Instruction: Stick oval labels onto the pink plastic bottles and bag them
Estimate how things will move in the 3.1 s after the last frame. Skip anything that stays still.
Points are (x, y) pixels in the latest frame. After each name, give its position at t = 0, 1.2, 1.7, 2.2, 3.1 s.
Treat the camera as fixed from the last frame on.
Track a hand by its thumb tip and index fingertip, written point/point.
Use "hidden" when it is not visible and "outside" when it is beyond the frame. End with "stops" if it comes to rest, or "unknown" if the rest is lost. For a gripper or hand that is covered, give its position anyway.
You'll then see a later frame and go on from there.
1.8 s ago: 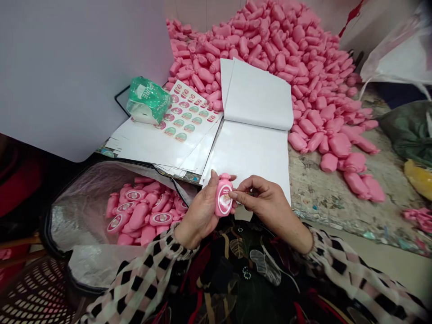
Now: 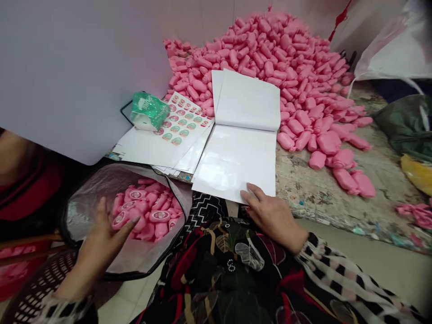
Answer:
blank white backing sheet: (238, 162) (252, 103) (249, 96) (249, 102) (242, 117)
left hand: (139, 216)/(119, 195) (217, 171)/(226, 164) (224, 151)/(234, 145) (241, 138)/(246, 130) (216, 126)/(232, 129)
right hand: (251, 207)/(243, 193) (284, 69)/(284, 72) (272, 37)/(277, 32) (275, 50)/(279, 47) (276, 107)/(281, 111)

